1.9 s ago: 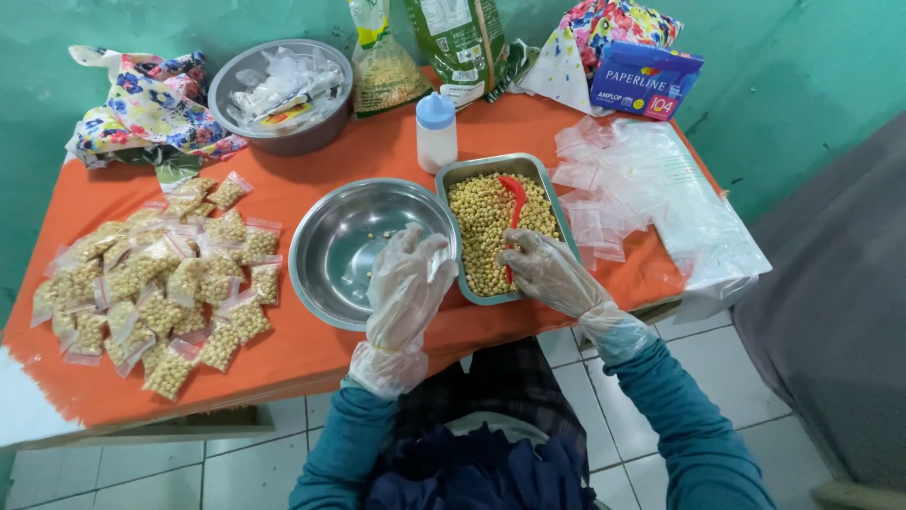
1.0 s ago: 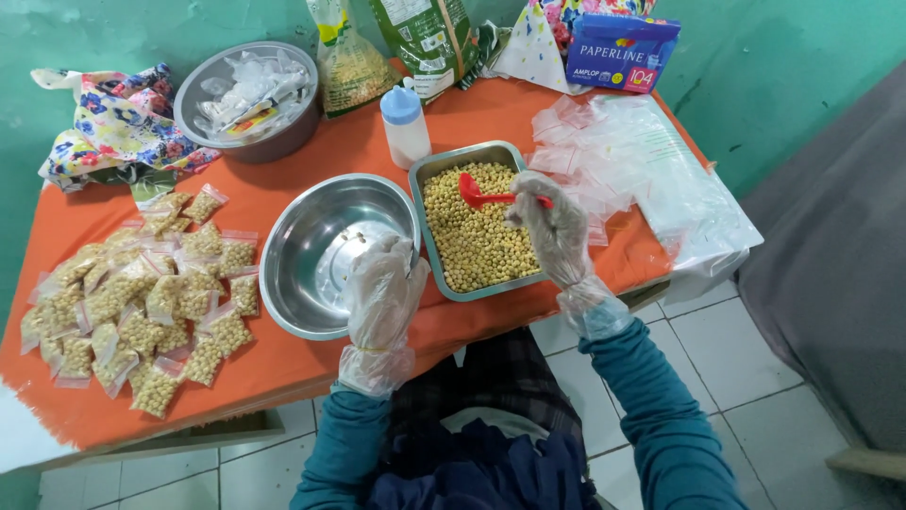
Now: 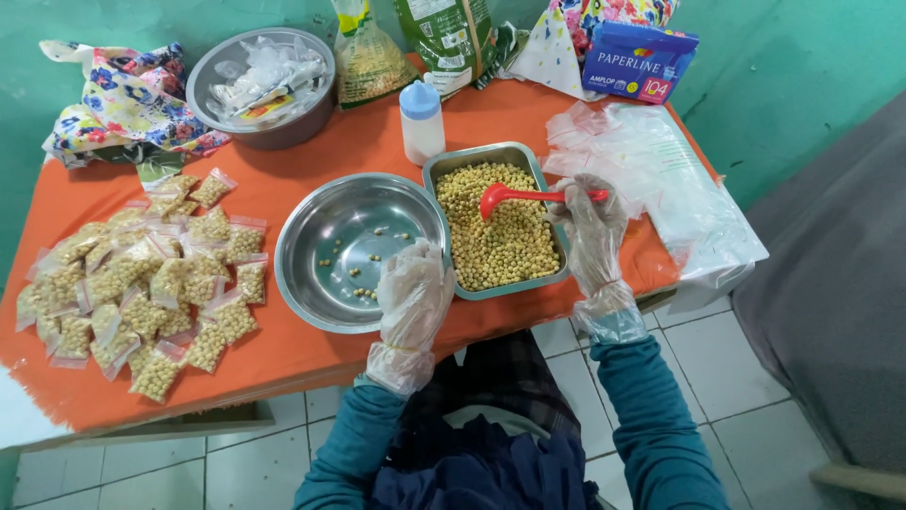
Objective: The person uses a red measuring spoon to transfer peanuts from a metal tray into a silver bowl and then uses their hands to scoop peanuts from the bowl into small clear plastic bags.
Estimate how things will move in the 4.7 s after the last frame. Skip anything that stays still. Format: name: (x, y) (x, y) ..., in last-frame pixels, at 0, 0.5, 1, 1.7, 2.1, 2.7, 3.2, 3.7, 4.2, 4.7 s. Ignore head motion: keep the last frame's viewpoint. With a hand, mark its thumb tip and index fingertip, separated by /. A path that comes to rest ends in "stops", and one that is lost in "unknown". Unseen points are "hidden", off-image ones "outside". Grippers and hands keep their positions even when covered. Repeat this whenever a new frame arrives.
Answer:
red measuring spoon: (527, 195) (538, 194) (512, 184) (538, 193) (418, 207) (536, 190) (543, 223) (552, 223) (439, 202) (522, 194)
left hand: (462, 271)/(441, 244) (498, 245)/(481, 210) (500, 215)/(489, 199) (480, 194)/(478, 185) (379, 221)/(375, 204) (431, 223)/(435, 200) (494, 233)/(502, 216) (492, 212)/(491, 201) (405, 214)/(406, 198) (437, 251)/(434, 215)
right hand: (569, 186)/(578, 177) (534, 194)/(543, 188) (521, 176)/(522, 162) (574, 159)/(585, 157) (429, 205)/(430, 193) (556, 188)/(558, 178) (553, 217)/(553, 203) (581, 201)/(585, 199) (451, 215)/(450, 201) (531, 186)/(526, 173)

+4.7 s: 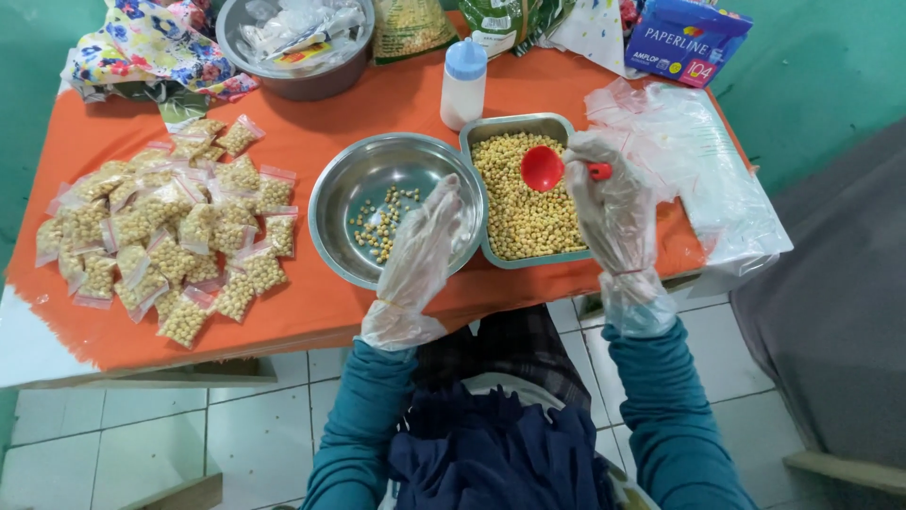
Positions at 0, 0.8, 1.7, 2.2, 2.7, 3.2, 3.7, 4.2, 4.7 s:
red measuring spoon: (558, 169) (577, 209) (448, 178) (581, 184) (584, 189) (589, 204) (530, 176) (523, 143) (555, 163)
left hand: (458, 222)/(458, 184) (512, 212)/(527, 199) (419, 215)/(417, 170) (462, 229)/(469, 194) (535, 200)/(545, 197) (534, 175)/(525, 169) (464, 163)/(458, 173) (443, 190)/(438, 153) (540, 219)/(530, 172)
right hand: (568, 161)/(565, 147) (597, 191)/(599, 180) (450, 202)/(446, 188) (589, 180)/(595, 163) (584, 202)/(586, 186) (627, 187)/(628, 181) (556, 169)/(558, 158) (539, 168)/(536, 153) (576, 177)/(569, 166)

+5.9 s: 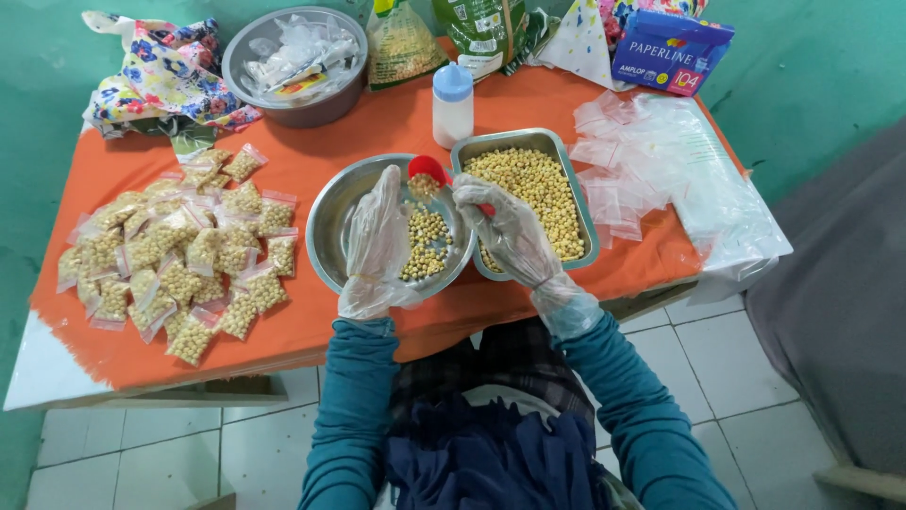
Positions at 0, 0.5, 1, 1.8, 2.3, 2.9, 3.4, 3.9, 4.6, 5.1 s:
red measuring spoon: (442, 180) (559, 157) (553, 190) (535, 196) (423, 203) (570, 190) (543, 212) (502, 266) stops
white squeeze bottle with blue cap: (453, 105) (453, 105) (453, 105) (453, 105) (453, 105) (453, 105) (453, 105) (453, 105) (434, 118) (467, 229)
left hand: (422, 202)/(419, 167) (480, 205)/(488, 176) (513, 216)/(508, 197) (460, 187)/(464, 188) (372, 191)/(383, 196) (486, 234)/(495, 212) (510, 236)/(522, 214) (405, 198)/(428, 185) (347, 204)/(376, 195) (400, 195)/(424, 199)
right hand: (455, 204)/(451, 195) (568, 181)/(565, 171) (562, 207)/(559, 195) (573, 184)/(566, 181) (450, 238)/(443, 228) (575, 230)/(570, 218) (531, 274)/(532, 234) (476, 142)/(492, 108) (418, 158)/(434, 96) (480, 231)/(435, 214)

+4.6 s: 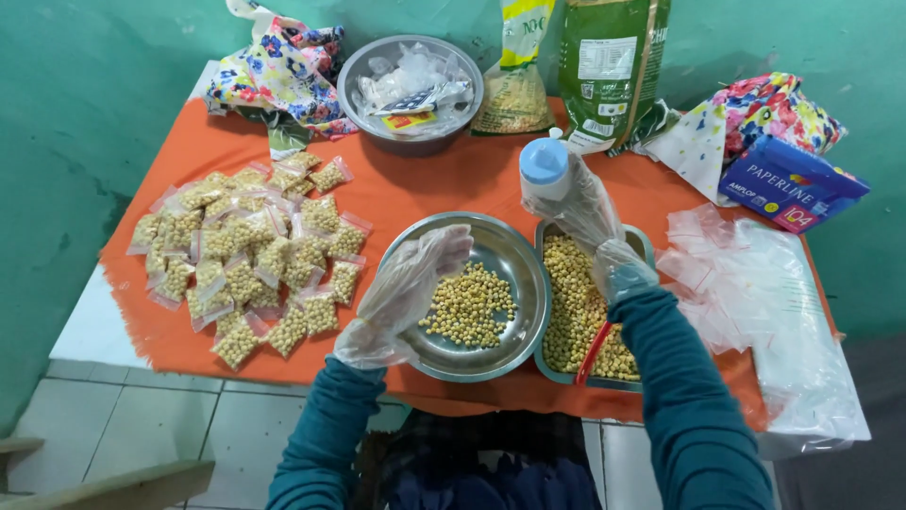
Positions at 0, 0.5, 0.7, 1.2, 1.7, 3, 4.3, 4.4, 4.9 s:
white squeeze bottle with blue cap: (546, 170) (544, 286) (531, 261) (535, 283) (495, 274) (553, 182) stops
portion of peanuts: (467, 305) (467, 305) (467, 305) (467, 305) (467, 305) (467, 305) (495, 302) (495, 305) (489, 309)
left hand: (441, 232)/(466, 227) (500, 242)/(514, 247) (498, 244)/(509, 255) (450, 347)/(495, 271) (467, 259)/(473, 269) (481, 262)/(476, 244) (481, 314)/(467, 291) (472, 303)/(460, 292) (476, 314)/(473, 304)
right hand: (516, 201)/(548, 146) (552, 287)/(514, 259) (545, 263)/(510, 239) (490, 282)/(489, 277) (476, 280)/(474, 275) (562, 211)/(572, 197) (494, 320)/(477, 283) (502, 337)/(480, 288) (511, 332)/(505, 318)

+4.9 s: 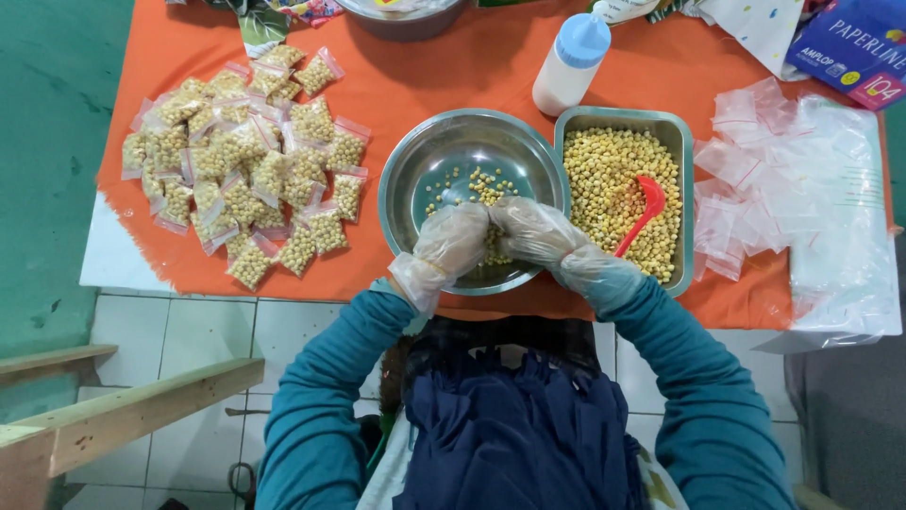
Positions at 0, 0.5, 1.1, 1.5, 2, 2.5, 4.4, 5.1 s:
portion of peanuts: (491, 234) (472, 244) (482, 234) (491, 229) (486, 228) (487, 231) (487, 214) (491, 218)
left hand: (481, 234)/(478, 222) (425, 179)/(420, 181) (469, 255)/(459, 210) (493, 237)/(490, 213) (477, 238)/(466, 218) (475, 245)/(465, 222) (488, 226)/(469, 208) (474, 254)/(463, 189)
right hand: (522, 248)/(516, 234) (461, 188)/(449, 183) (500, 267)/(470, 193) (486, 250)/(474, 210) (499, 255)/(475, 210) (496, 232)/(493, 210) (502, 234)/(492, 210) (501, 250)/(477, 185)

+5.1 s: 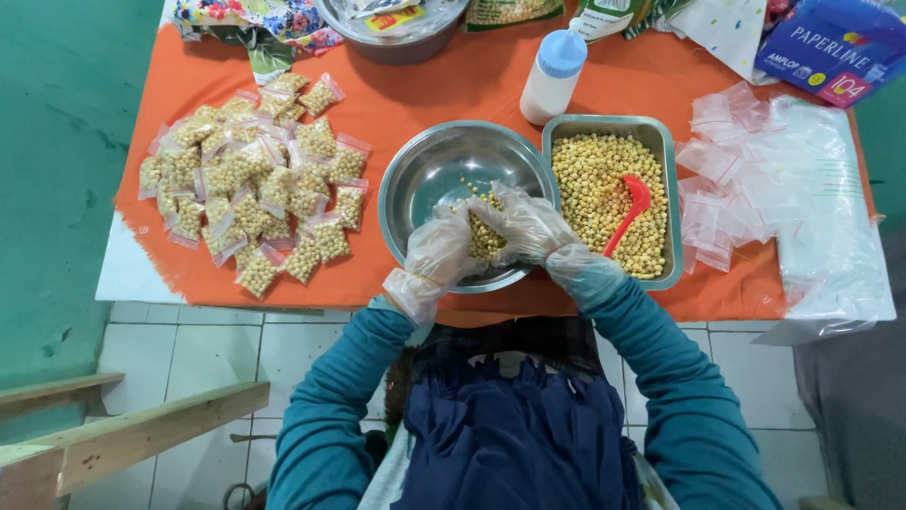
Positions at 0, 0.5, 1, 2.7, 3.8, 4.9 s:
portion of peanuts: (484, 229) (489, 226) (482, 217) (495, 239) (476, 242) (469, 249)
left hand: (472, 268)/(460, 206) (474, 219)/(469, 203) (475, 257)/(462, 209) (489, 243)/(477, 227) (475, 278)/(454, 225) (429, 235)/(432, 196)
right hand: (497, 262)/(472, 201) (473, 221)/(475, 193) (493, 254)/(468, 200) (514, 234)/(525, 232) (479, 260)/(463, 225) (478, 268)/(474, 237)

